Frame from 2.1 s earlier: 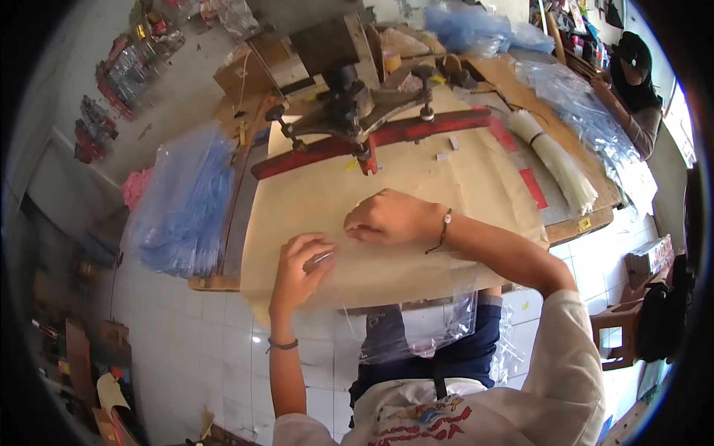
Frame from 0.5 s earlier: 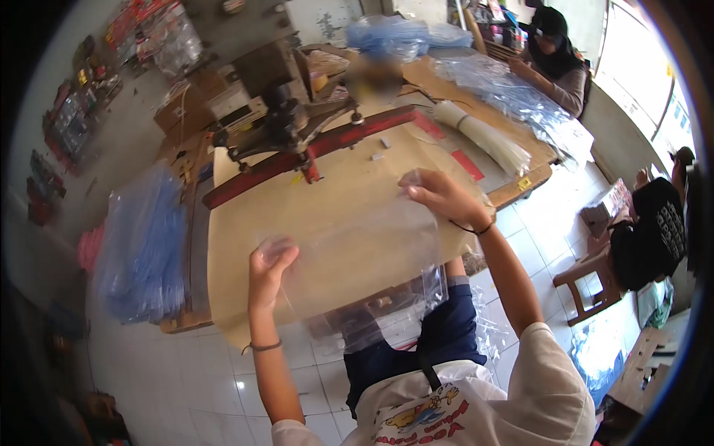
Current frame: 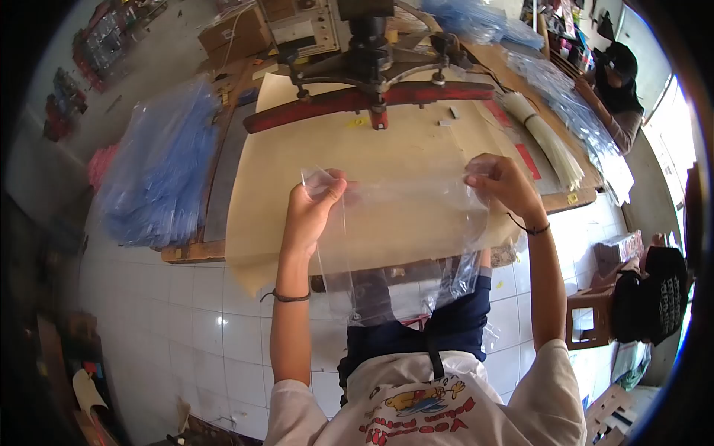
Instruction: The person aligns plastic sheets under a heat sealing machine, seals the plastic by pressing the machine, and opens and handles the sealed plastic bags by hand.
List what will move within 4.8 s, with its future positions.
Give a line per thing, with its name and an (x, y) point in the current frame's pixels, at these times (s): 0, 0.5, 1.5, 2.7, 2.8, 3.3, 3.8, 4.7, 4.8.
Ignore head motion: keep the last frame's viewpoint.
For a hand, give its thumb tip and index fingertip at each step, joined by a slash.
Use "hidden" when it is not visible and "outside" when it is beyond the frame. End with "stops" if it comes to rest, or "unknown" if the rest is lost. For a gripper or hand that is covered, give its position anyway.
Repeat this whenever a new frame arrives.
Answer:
clear plastic bag: (399, 245) (398, 242) (387, 251) (388, 244) (391, 243) (391, 246) (400, 291) (394, 255) (393, 251)
left hand: (344, 180)/(343, 177) (340, 173)/(344, 178) (335, 189)/(322, 182) (357, 210)/(353, 177) (365, 203)/(353, 169) (349, 231)/(332, 205) (346, 291)/(352, 264) (377, 207)/(377, 172) (373, 207)/(371, 171)
right hand: (469, 179)/(467, 174) (460, 178)/(458, 169) (444, 176)/(451, 177) (407, 215)/(420, 168) (410, 215)/(420, 168) (438, 210)/(444, 185) (490, 265)/(493, 251) (398, 217)/(387, 178) (411, 212)/(405, 171)

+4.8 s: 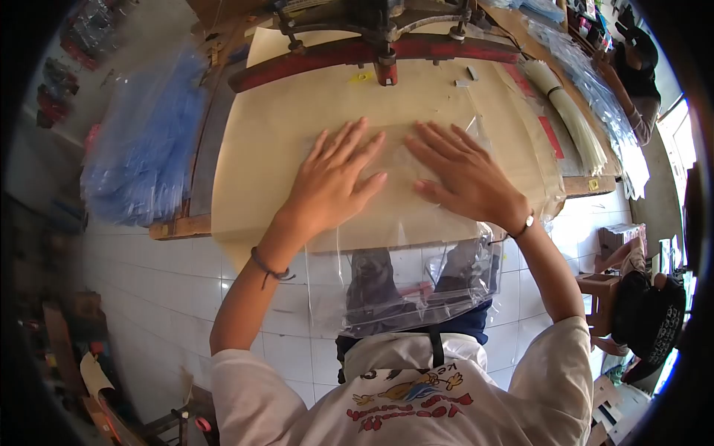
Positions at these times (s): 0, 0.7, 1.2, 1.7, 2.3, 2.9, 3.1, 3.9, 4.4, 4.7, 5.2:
clear plastic bag: (399, 229) (395, 232) (401, 241) (417, 237) (379, 211) (379, 219) (385, 231) (358, 225) (358, 218) (361, 233) (528, 117)
left hand: (377, 176)/(375, 133) (347, 170)/(294, 129) (279, 240)/(371, 168) (313, 202)/(342, 154) (288, 153)/(296, 156) (280, 154)/(292, 176) (289, 173)/(291, 195) (266, 158)/(281, 162) (257, 147)/(264, 174) (251, 152)/(254, 168) (482, 360)/(483, 283)
right hand: (422, 184)/(417, 136) (456, 169)/(489, 125) (538, 157)/(537, 125) (538, 160)/(514, 146) (472, 140)/(461, 146) (475, 145)/(465, 155) (482, 147)/(474, 158) (464, 124)/(440, 123) (441, 127)/(427, 136) (449, 144)/(439, 153) (538, 278)/(534, 249)

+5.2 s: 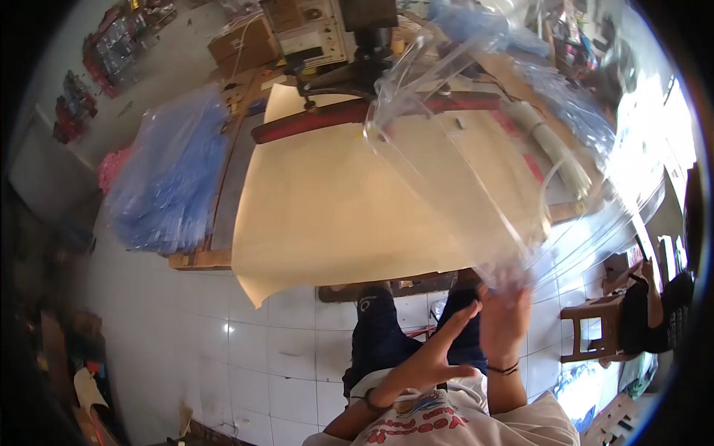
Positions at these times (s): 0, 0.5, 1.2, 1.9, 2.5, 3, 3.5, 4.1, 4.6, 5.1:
clear plastic bag: (502, 156) (459, 230) (426, 252) (326, 265) (319, 176) (348, 157) (356, 135) (374, 130) stops
left hand: (479, 374)/(477, 307) (449, 333)/(461, 326) (406, 353)/(408, 347) (349, 360)/(336, 334) (296, 231)/(286, 204) (295, 188)/(293, 175) (295, 160)/(286, 157) (317, 146)/(314, 144) (328, 148)/(328, 143) (332, 145)/(325, 137)
right hand: (523, 293)/(519, 269) (465, 353)/(458, 327) (506, 278)/(493, 276) (411, 210)/(390, 190) (408, 147)/(398, 135) (419, 136)/(415, 125) (421, 135)/(424, 124) (438, 137)/(438, 136) (434, 131)/(433, 132) (431, 129)/(434, 125)

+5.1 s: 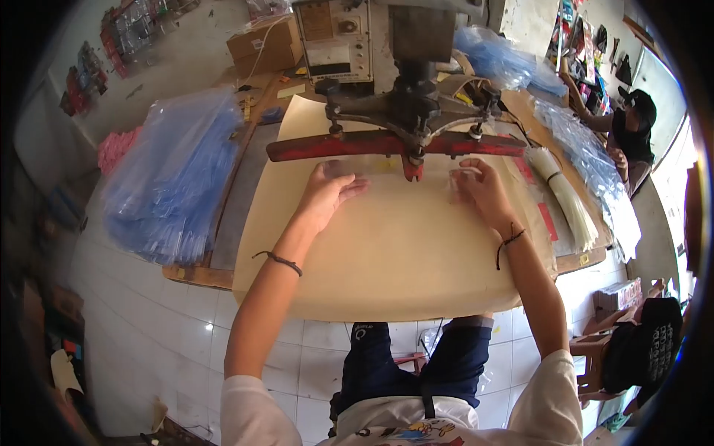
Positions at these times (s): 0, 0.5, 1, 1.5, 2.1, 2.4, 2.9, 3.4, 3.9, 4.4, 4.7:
clear plastic bag: (402, 165) (406, 160) (422, 147) (416, 148) (416, 151) (419, 151) (426, 151) stops
left hand: (353, 174)/(345, 163) (365, 192)/(353, 164) (371, 177)/(387, 158) (385, 181)/(380, 158) (392, 181)/(392, 162) (391, 184)/(397, 169) (386, 184)/(390, 181) (389, 184)/(392, 177) (390, 186)/(392, 177) (394, 185)/(400, 172) (395, 187)/(401, 169)
right hand: (456, 171)/(458, 166) (463, 182)/(465, 165) (474, 178)/(470, 163) (473, 176)/(464, 162) (462, 183)/(466, 164) (465, 187)/(469, 171) (479, 187)/(482, 167) (475, 185)/(477, 171) (471, 186)/(475, 168) (468, 190)/(473, 172) (468, 189)/(484, 154)

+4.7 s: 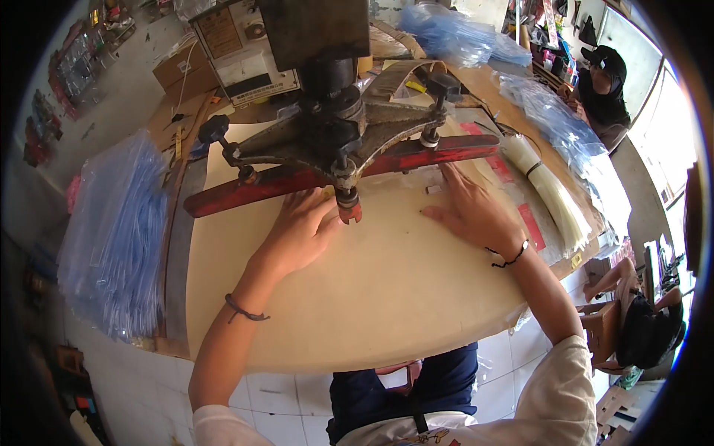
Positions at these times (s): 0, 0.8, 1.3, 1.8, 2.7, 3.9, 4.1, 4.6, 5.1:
clear plastic bag: (371, 167) (361, 170) (361, 173) (362, 170) (371, 167) (373, 173) (365, 175) (348, 178) (360, 175)
left hand: (336, 222)/(341, 198) (319, 224)/(321, 197) (337, 230)/(326, 206) (343, 227)/(346, 213) (346, 227)/(362, 195) (353, 226)/(360, 196) (341, 234)/(329, 204) (287, 224)/(287, 195) (289, 227)/(272, 194)
right hand: (429, 211)/(446, 160) (427, 212)/(432, 182) (429, 212)/(432, 185) (427, 213)/(425, 183) (439, 203)/(447, 171) (432, 208)/(432, 185) (433, 205)/(430, 184) (438, 204)/(439, 177) (443, 201)/(451, 172)

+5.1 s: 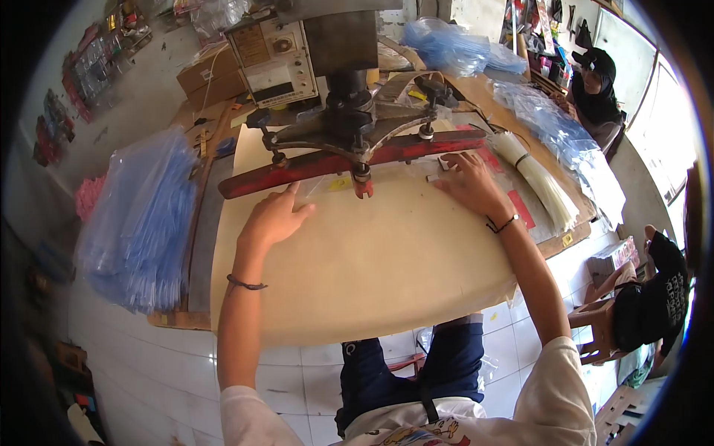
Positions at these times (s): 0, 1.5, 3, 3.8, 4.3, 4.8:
clear plastic bag: (370, 158) (377, 176) (369, 170) stops
left hand: (309, 207)/(294, 181) (327, 280)/(298, 251) (339, 221)/(316, 193) (340, 247)/(316, 215) (351, 304)/(314, 259) (341, 322)/(321, 293)
right hand: (440, 185)/(446, 161) (473, 232)/(472, 214) (436, 198)/(438, 171) (448, 220)/(448, 194) (455, 275)/(468, 237) (444, 297)/(465, 273)

